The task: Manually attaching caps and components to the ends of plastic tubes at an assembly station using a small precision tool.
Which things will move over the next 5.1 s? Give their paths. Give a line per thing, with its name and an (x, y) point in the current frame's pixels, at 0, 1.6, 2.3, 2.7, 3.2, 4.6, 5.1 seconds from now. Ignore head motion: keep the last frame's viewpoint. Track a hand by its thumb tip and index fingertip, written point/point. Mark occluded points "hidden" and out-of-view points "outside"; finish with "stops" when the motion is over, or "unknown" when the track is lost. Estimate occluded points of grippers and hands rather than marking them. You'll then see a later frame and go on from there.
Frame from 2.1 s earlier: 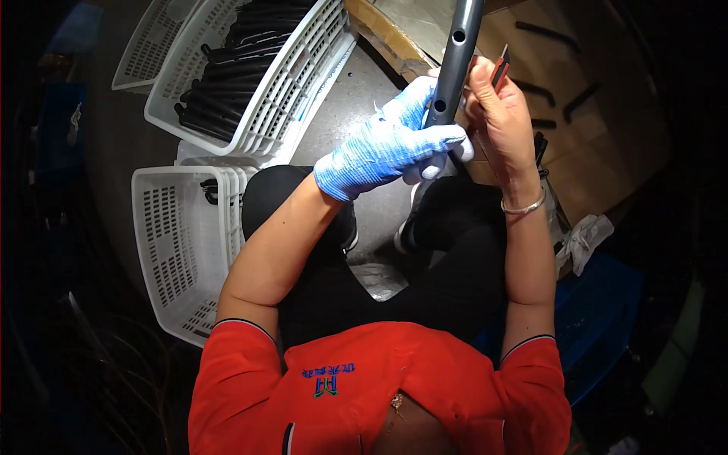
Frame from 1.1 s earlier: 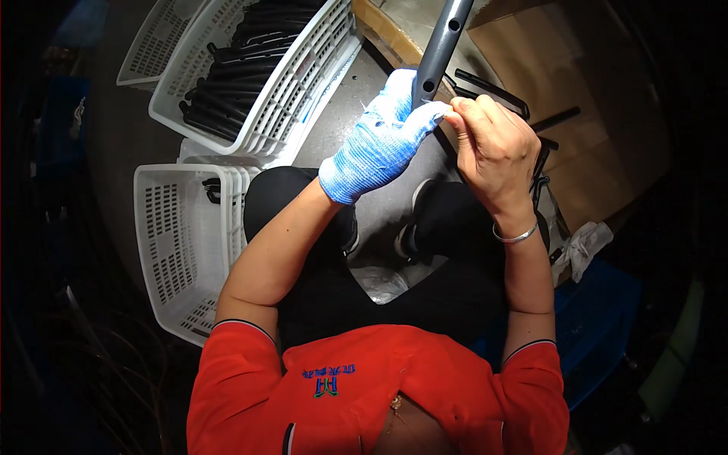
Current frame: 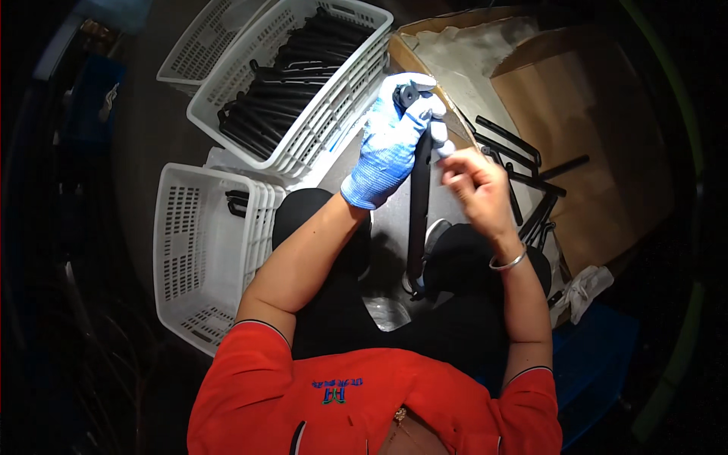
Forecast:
black plastic tube with bent end: (420, 193) (404, 224) (441, 140) (443, 134) (441, 134) (476, 160) (277, 242)
small red-handled knife: (457, 173) (473, 143) (482, 144) (476, 147) (475, 148) (484, 149) (510, 146)
left hand: (427, 101)/(425, 83) (463, 147)/(455, 143) (463, 152)/(463, 141) (464, 146)/(464, 133) (466, 148)/(463, 134) (455, 122)/(454, 112) (160, 177)/(169, 168)
right hand: (447, 173)/(442, 167) (489, 155)/(479, 138) (485, 146)/(481, 135) (471, 154)/(474, 142) (478, 154)/(477, 141) (474, 149)/(467, 125) (507, 104)/(492, 90)

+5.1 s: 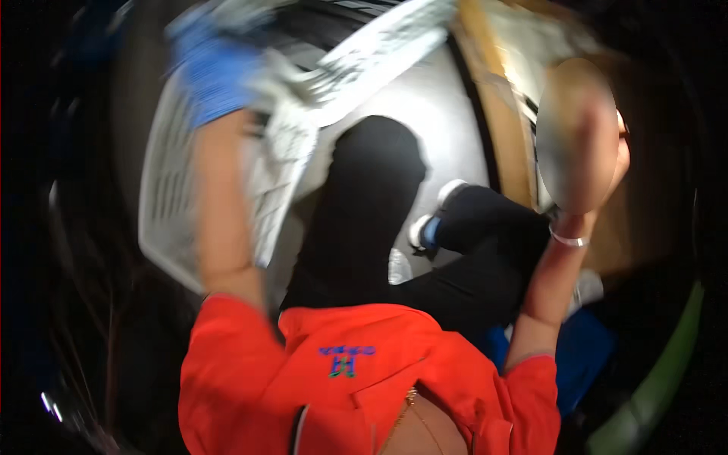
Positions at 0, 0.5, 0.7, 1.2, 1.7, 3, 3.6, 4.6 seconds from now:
black plastic tube with bent end: (286, 171) (217, 193) (209, 178) (233, 155) stops
black plastic tube with bent end: hidden hidden (518, 130) (513, 102) (561, 69) (528, 69) (526, 69) (515, 61)
small red-handled knife: (554, 130) (557, 133) (530, 113) (532, 108) (580, 160) (546, 108) (545, 107) (563, 110)
left hand: (172, 71)/(187, 61) (217, 175)/(218, 176) (224, 171)/(233, 172) (195, 133)/(192, 131) (564, 143)/(562, 125) (543, 106)/(531, 73) (540, 103)/(528, 79) (516, 65)/(525, 85)
right hand: (594, 97)/(582, 79) (548, 124)/(544, 124) (519, 109)/(522, 108) (517, 106)/(518, 115) (571, 140)/(559, 145) (554, 133)/(555, 113) (551, 139)/(551, 113) (556, 115)/(557, 99)

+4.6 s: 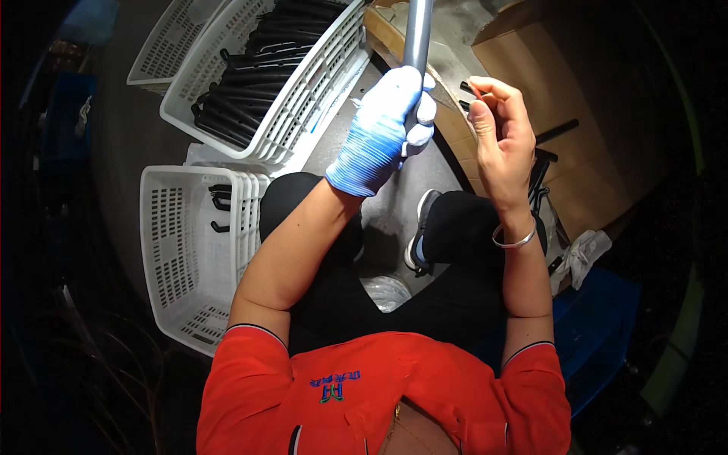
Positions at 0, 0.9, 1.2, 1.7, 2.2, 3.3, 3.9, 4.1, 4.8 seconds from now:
black plastic tube with bent end: (414, 68) (446, 98) (434, 93) (434, 88) (467, 72) (400, 195) stops
small red-handled knife: (479, 97) (495, 104) (476, 120) (466, 124) (519, 93) (475, 107) (469, 120) stops
left hand: (409, 75)/(430, 89) (462, 143)/(462, 126) (459, 131)/(454, 121) (456, 125)/(451, 117) (467, 136)/(457, 139) (452, 112)/(449, 96) (455, 116)/(449, 105) stops
right hand: (473, 105)/(468, 88) (457, 117)/(452, 84) (475, 117)/(478, 111) (465, 129)/(471, 122) (501, 101)/(517, 79) (477, 113)/(472, 94) (468, 125)/(465, 103) stops

